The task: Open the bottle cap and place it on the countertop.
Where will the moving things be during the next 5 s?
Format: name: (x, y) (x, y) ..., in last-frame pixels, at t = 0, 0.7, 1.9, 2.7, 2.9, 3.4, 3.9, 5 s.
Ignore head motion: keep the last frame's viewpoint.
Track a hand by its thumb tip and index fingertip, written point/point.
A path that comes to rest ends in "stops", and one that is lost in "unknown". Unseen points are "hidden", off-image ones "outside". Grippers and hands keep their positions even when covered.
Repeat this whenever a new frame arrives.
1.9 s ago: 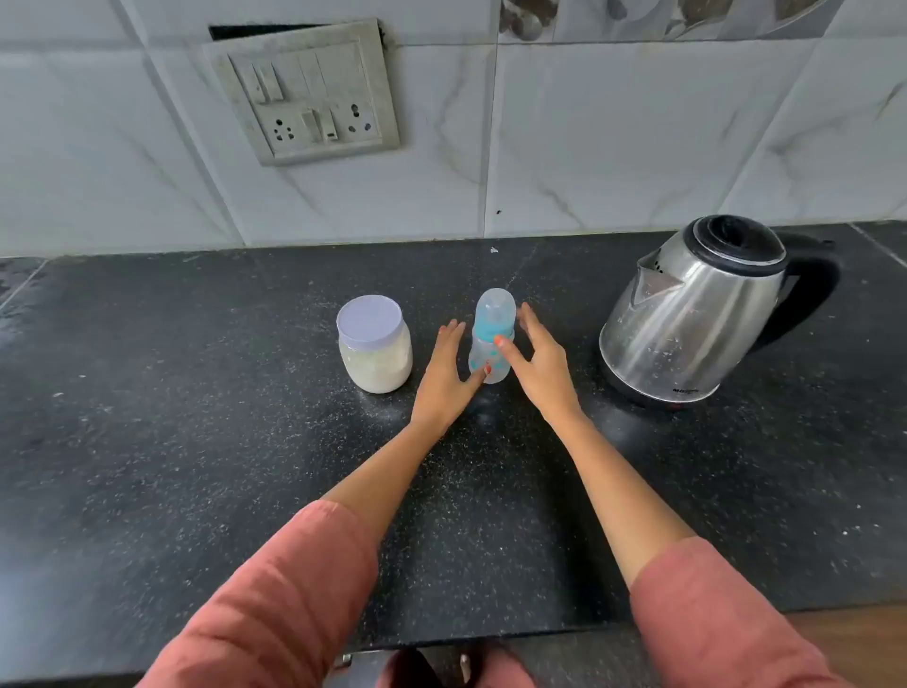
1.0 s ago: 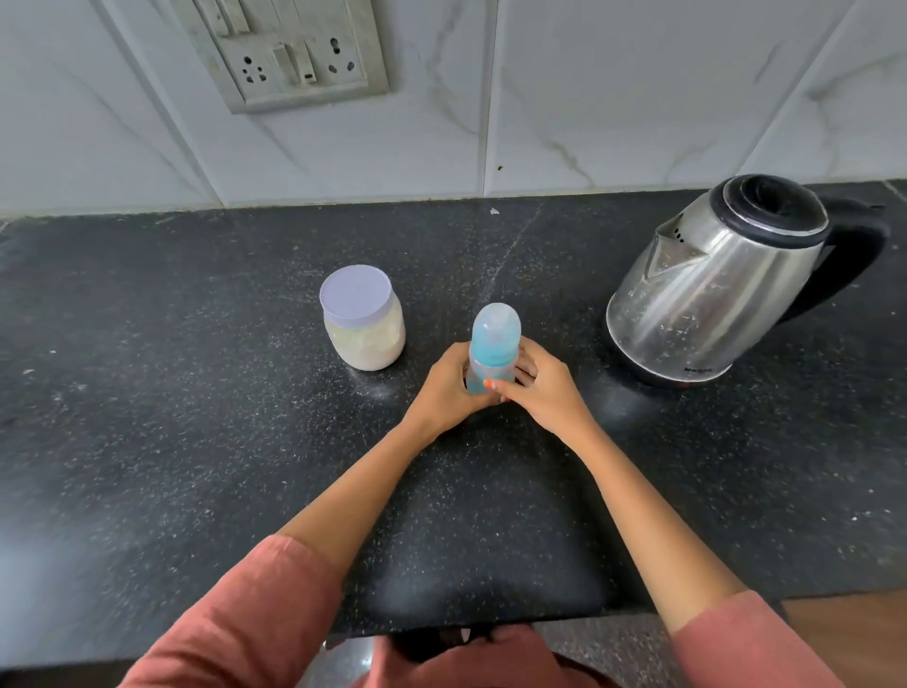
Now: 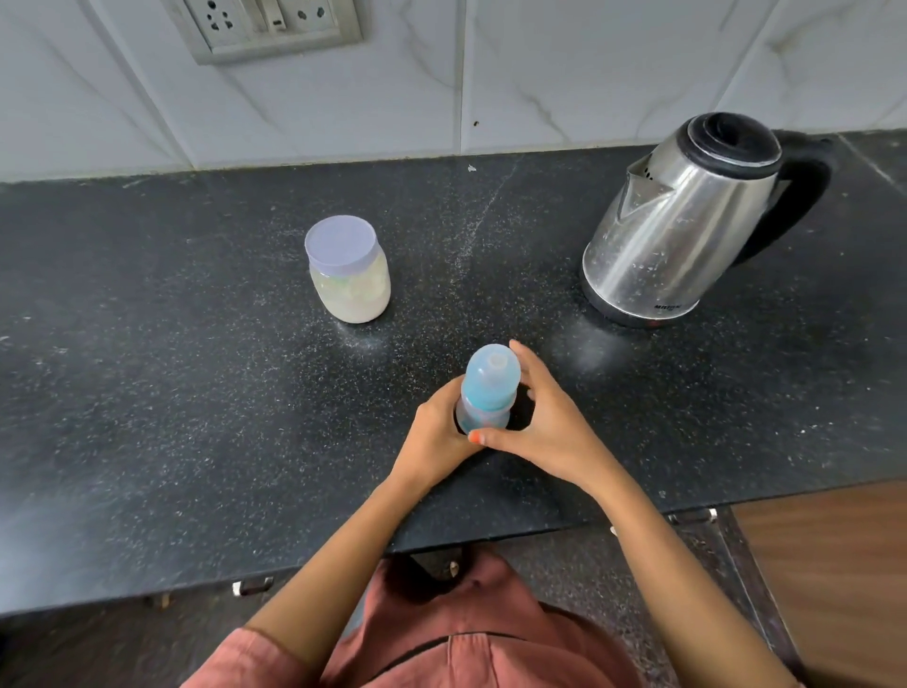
blue bottle cap with clear cover: (490, 376) (483, 382) (482, 387) (486, 380) (486, 388) (493, 374) (595, 359) (591, 384)
left hand: (496, 429)/(488, 380) (503, 431)/(490, 395) (500, 433)/(489, 394) (500, 434)/(488, 384) (502, 434)/(487, 388) (502, 436)/(486, 380) (500, 435)/(487, 379) (472, 421)/(443, 354)
right hand: (467, 437)/(500, 343) (477, 402)/(469, 352) (474, 418)/(446, 380) (476, 396)/(464, 349) (486, 411)/(445, 375) (503, 387)/(458, 359) (589, 377)/(579, 329) (520, 342)/(520, 314)

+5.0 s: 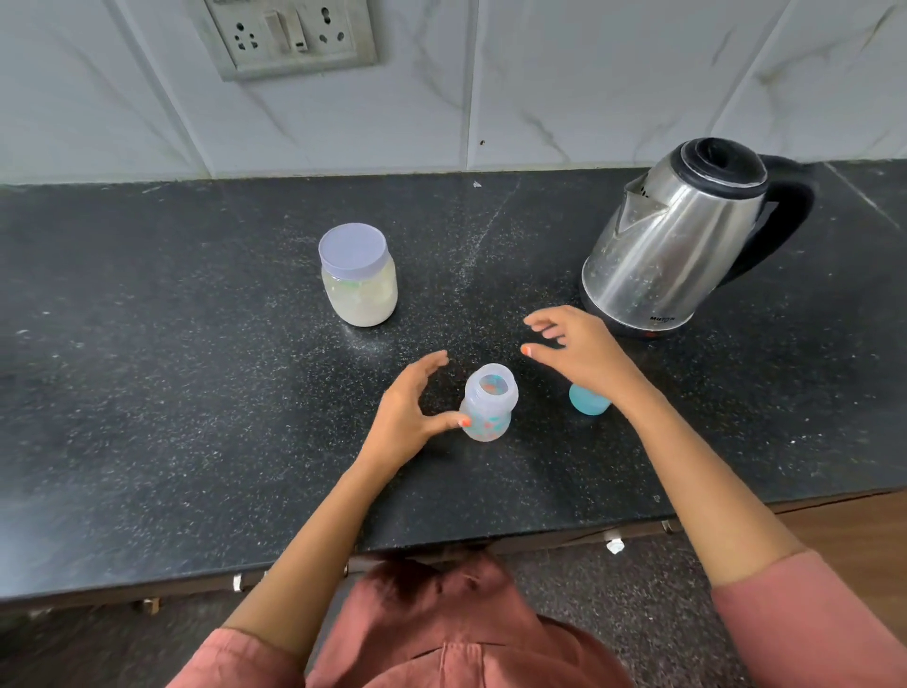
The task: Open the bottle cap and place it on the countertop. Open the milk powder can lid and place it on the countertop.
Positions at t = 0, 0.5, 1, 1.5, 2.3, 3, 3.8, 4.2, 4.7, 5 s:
clear jar of milk powder: (360, 284) (356, 278) (354, 279) (331, 342) (319, 413) (305, 410) (318, 413) (314, 416) stops
lavender jar lid: (353, 250) (349, 246) (348, 247) (328, 310) (319, 386) (317, 385) (323, 390) stops
left hand: (474, 421)/(447, 357) (382, 318)/(330, 265) (373, 309)/(332, 249) (361, 379)/(316, 297) (363, 449)/(310, 368) (357, 430)/(325, 360) (364, 433)/(320, 361) (363, 435)/(322, 368) stops
right hand: (521, 347)/(521, 320) (385, 304)/(391, 247) (365, 302)/(376, 242) (352, 374)/(366, 297) (328, 459)/(346, 363) (297, 419)/(317, 353) (288, 420)/(302, 342) (346, 430)/(276, 393) (326, 417)/(277, 367) (352, 414)/(283, 396)

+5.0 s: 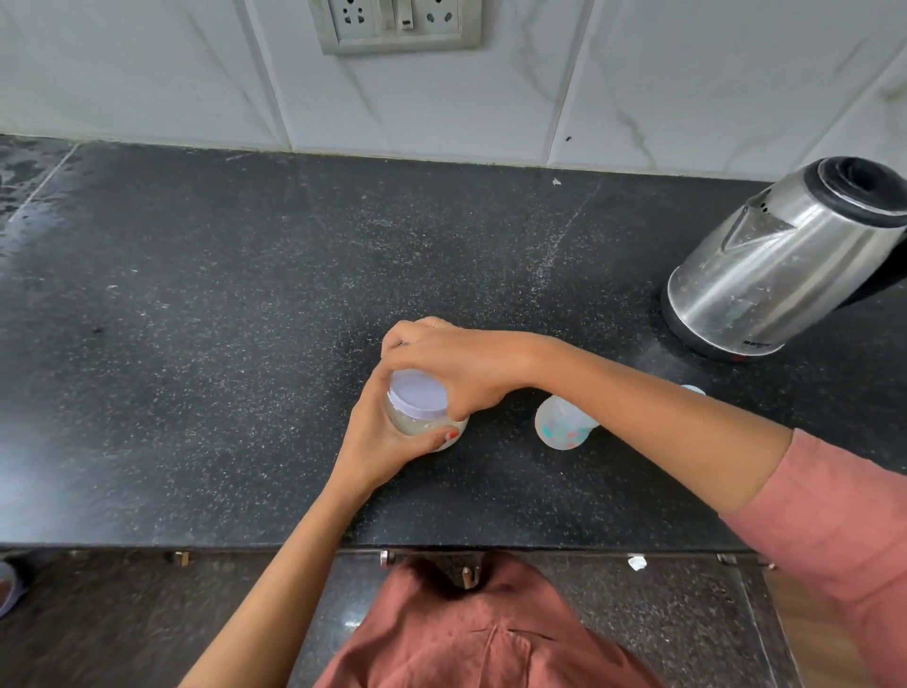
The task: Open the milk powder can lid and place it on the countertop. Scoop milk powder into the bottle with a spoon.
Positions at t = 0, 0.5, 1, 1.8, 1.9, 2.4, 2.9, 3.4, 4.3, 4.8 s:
lavender jar lid: (424, 384) (430, 300) (432, 317) stops
right hand: (447, 409)/(378, 383) (429, 328)/(390, 278) (422, 341)/(406, 292) (438, 347)/(428, 349) (435, 366)/(424, 365) (432, 362)/(422, 356) (456, 354)/(441, 361) (445, 367)/(437, 374) (430, 401)/(428, 406) (426, 375)/(425, 372)

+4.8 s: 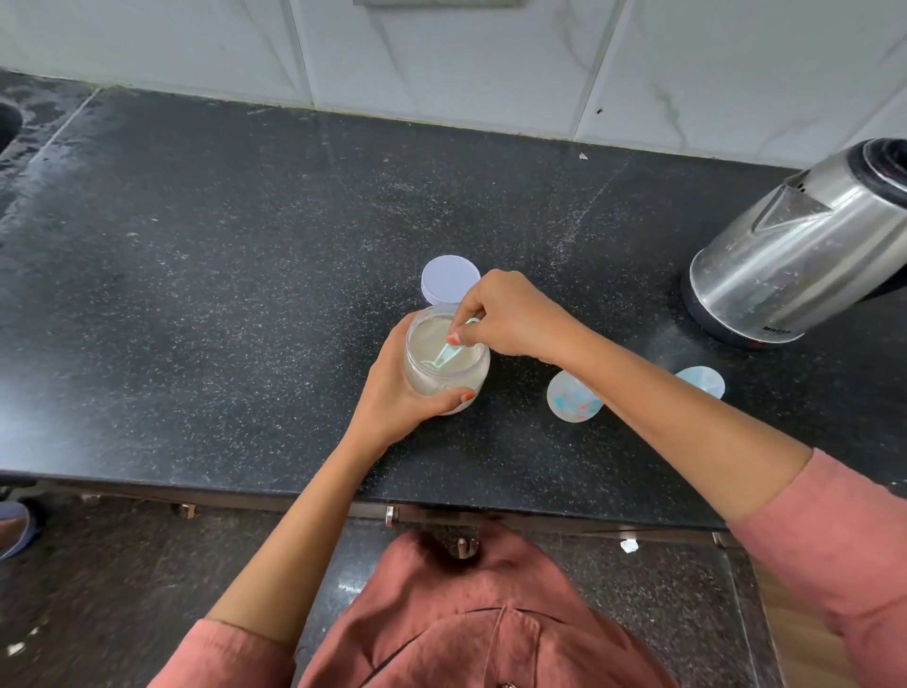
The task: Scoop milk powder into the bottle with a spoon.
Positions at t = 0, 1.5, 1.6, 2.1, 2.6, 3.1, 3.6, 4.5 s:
mint green measuring spoon: (448, 353) hidden hidden (458, 368) (447, 368) (445, 371) (441, 372) (455, 351)
right hand: (446, 336)/(444, 334) (452, 361)/(452, 363) (453, 362)/(453, 362) (447, 367)/(448, 360) (446, 350)/(445, 345) (444, 349)/(445, 348) (439, 359)/(440, 359) (465, 331)/(471, 332)

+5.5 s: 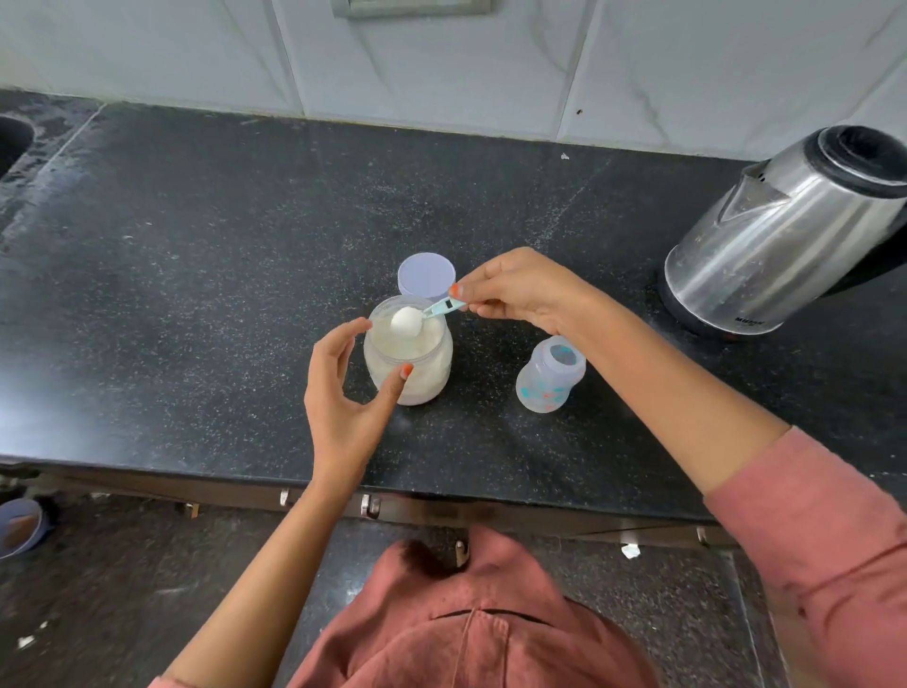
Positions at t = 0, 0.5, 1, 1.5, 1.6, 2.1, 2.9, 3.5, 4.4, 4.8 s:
clear baby bottle: (550, 374) (550, 374) (551, 372) (524, 385) (510, 392) (389, 408) (342, 329) (345, 329) stops
mint green measuring spoon: (427, 314) (449, 304) (453, 303) (456, 297) (453, 298) (419, 316) (388, 273) (368, 268) (367, 274) (373, 281)
left hand: (407, 363)/(368, 323) (534, 392)/(518, 353) (582, 393)/(560, 339) (559, 412)/(534, 351) (545, 417)/(519, 357) (422, 427)/(393, 368) (371, 354)/(349, 287) (380, 338)/(365, 283) (385, 338)/(373, 287) (389, 345)/(372, 291)
right hand: (450, 293)/(450, 294) (460, 281)/(454, 284) (458, 281)/(450, 283) (466, 279)/(461, 281) (466, 279)/(462, 282) (448, 300)/(447, 300) (444, 265)/(442, 265) (413, 268)/(409, 259) (416, 294)/(427, 298) (422, 304)/(433, 306)

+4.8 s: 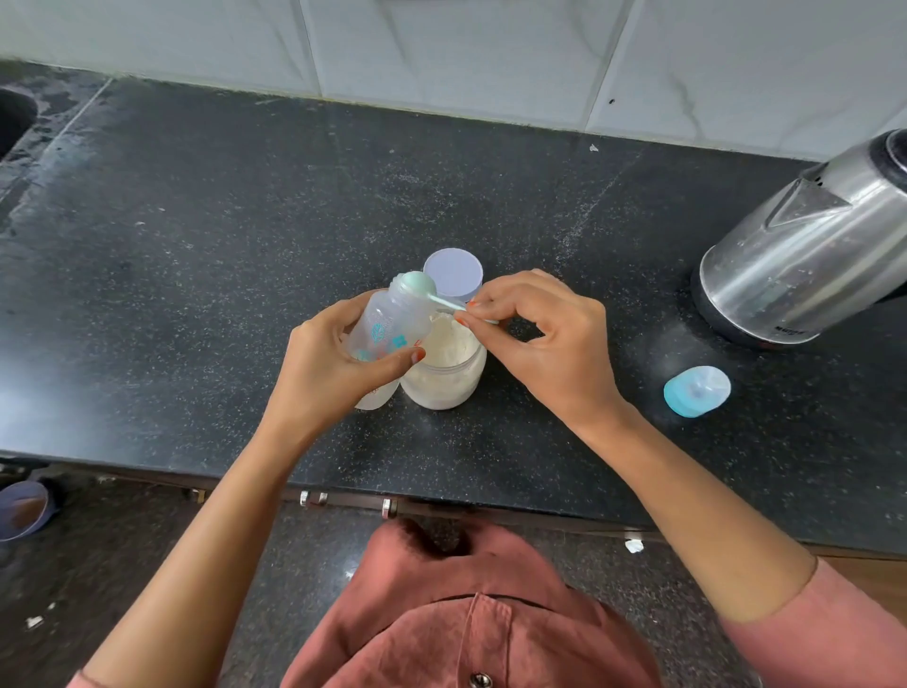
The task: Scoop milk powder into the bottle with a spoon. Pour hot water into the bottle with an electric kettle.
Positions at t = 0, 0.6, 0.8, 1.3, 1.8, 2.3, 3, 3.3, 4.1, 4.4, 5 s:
clear baby bottle: (387, 339) (386, 339) (386, 339) (388, 339) (371, 348) (349, 352) (374, 359) (460, 363) (648, 308) (671, 293) (671, 281)
mint green measuring spoon: (435, 296) (439, 292) (439, 298) (452, 289) (464, 322) (438, 342) (452, 350) stops
left hand: (429, 354)/(415, 297) (426, 353)/(419, 301) (426, 354)/(419, 300) (431, 359)/(417, 300) (409, 369)/(387, 302) (392, 371)/(355, 305) (406, 389)/(393, 308) (490, 401)/(476, 311) (684, 332)/(654, 267) (692, 315)/(679, 254) (691, 299)/(672, 244)
right hand: (468, 313)/(480, 316) (471, 310)/(482, 313) (471, 313)/(484, 318) (491, 300)/(493, 293) (500, 311)/(496, 309) (463, 320)/(451, 320) (496, 337)/(484, 333) (547, 345)/(535, 338) (804, 285)/(816, 263) outside outside

